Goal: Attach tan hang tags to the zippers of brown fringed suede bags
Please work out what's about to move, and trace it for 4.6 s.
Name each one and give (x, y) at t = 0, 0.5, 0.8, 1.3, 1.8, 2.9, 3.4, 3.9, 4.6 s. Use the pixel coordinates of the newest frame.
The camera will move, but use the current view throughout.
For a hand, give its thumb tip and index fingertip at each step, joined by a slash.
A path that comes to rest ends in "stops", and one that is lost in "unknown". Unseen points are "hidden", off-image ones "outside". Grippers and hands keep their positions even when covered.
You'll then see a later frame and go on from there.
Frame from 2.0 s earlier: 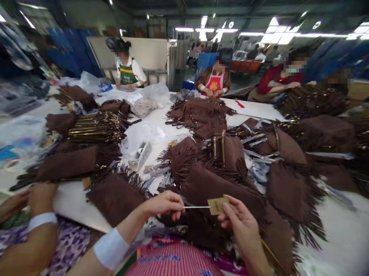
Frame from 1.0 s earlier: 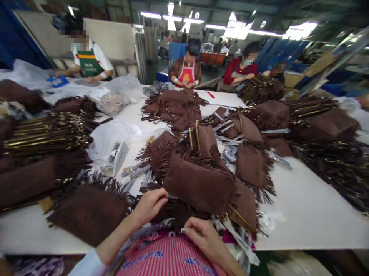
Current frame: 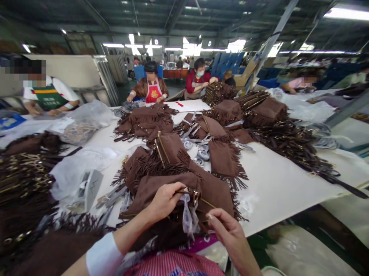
brown fringed suede bag: (161, 195) (157, 194) (159, 192) (156, 192) (155, 190) (141, 201) (139, 206) stops
left hand: (182, 193)/(188, 194) (177, 202)/(181, 202) (178, 199)/(180, 201) (178, 198)/(180, 200) (168, 193)/(175, 186) (175, 196)/(171, 195) (168, 194)/(166, 198) (167, 197)/(166, 201) (163, 196)/(162, 200)
right hand: (209, 215)/(207, 221) (201, 197)/(197, 195) (199, 195)/(195, 195) (191, 198)/(185, 199) (185, 188)/(184, 196) (174, 194)/(178, 204) (172, 194)/(176, 204) (172, 192)/(175, 200) (177, 204)/(172, 207)

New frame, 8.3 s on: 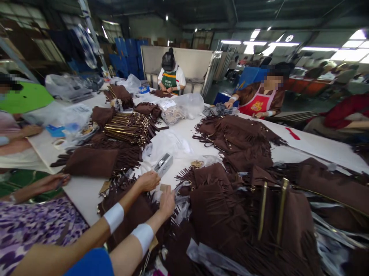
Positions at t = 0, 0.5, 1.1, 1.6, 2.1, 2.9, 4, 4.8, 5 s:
tan hang tag with white string: (165, 189) (164, 186) (200, 250) outside outside outside hidden hidden hidden
left hand: (156, 185)/(156, 185) (158, 183)/(157, 185) (202, 246)/(193, 241) outside outside outside outside outside outside

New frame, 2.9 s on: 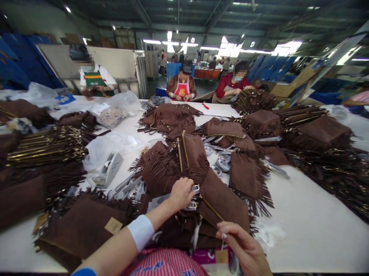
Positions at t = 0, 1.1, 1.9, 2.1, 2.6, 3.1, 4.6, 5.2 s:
tan hang tag with white string: (221, 256) hidden hidden hidden hidden hidden (200, 225) (202, 227)
left hand: (193, 191)/(192, 188) (185, 200)/(187, 198) (185, 210)/(188, 215) (185, 210)/(188, 215) (184, 207)/(187, 207) (186, 218)/(189, 213) (184, 195)/(186, 200) (186, 205)/(184, 207)
right hand: (222, 234)/(220, 234) (195, 201)/(191, 205) (196, 203)/(193, 209) (195, 204)/(192, 209) (194, 206)/(190, 211) (194, 214)/(191, 218) (189, 200)/(189, 209) (189, 199)/(189, 207)

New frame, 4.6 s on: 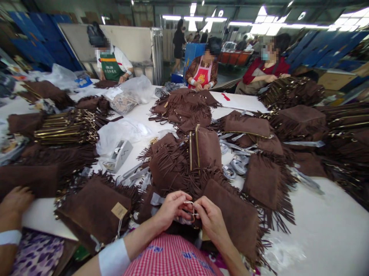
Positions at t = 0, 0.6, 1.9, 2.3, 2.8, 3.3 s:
tan hang tag with white string: (206, 234) (207, 236) hidden hidden hidden (66, 233)
brown fringed suede bag: (232, 215) (232, 214) (234, 215) (232, 220) (195, 213) (109, 200)
left hand: (190, 198)/(192, 202) (192, 208)/(189, 209) (185, 203)/(190, 202) (162, 200)/(166, 190) (164, 210)/(164, 213) (70, 202)/(80, 195)
right hand: (195, 203)/(195, 213) (195, 202)/(195, 211) (192, 209)/(187, 206) (197, 208)/(192, 205) unknown

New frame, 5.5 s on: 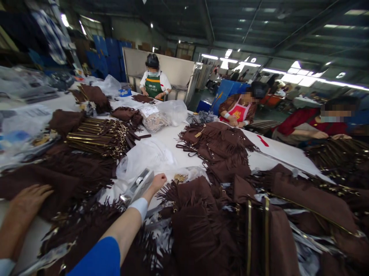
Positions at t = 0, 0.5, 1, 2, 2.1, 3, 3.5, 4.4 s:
tan hang tag with white string: hidden (169, 180) outside outside outside outside outside hidden
left hand: (169, 179)/(167, 178) (168, 176)/(166, 179) outside outside outside outside outside unknown

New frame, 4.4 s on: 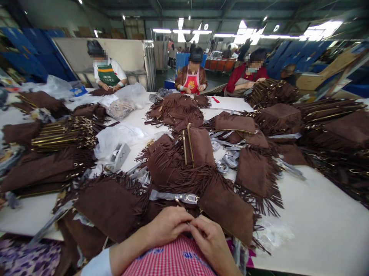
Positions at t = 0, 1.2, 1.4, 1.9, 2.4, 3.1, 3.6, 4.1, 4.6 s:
tan hang tag with white string: hidden (205, 203) (205, 206) (204, 206) (207, 205) (201, 205) (199, 207) (196, 197) (198, 199)
left hand: (192, 227)/(198, 225) (191, 203)/(193, 205) (192, 205)/(194, 207) (192, 205)/(197, 207) (193, 205)/(197, 207) (199, 209)/(200, 209) (196, 207)/(197, 206) (192, 190)/(191, 189) (195, 199)/(202, 193)
right hand: (190, 225)/(189, 236) (210, 205)/(205, 209) (210, 207)/(206, 211) (208, 206)/(205, 211) (209, 204)/(205, 210) (205, 205)/(204, 213) (203, 207)/(203, 216) (204, 202)/(198, 201) (200, 200)/(201, 209)

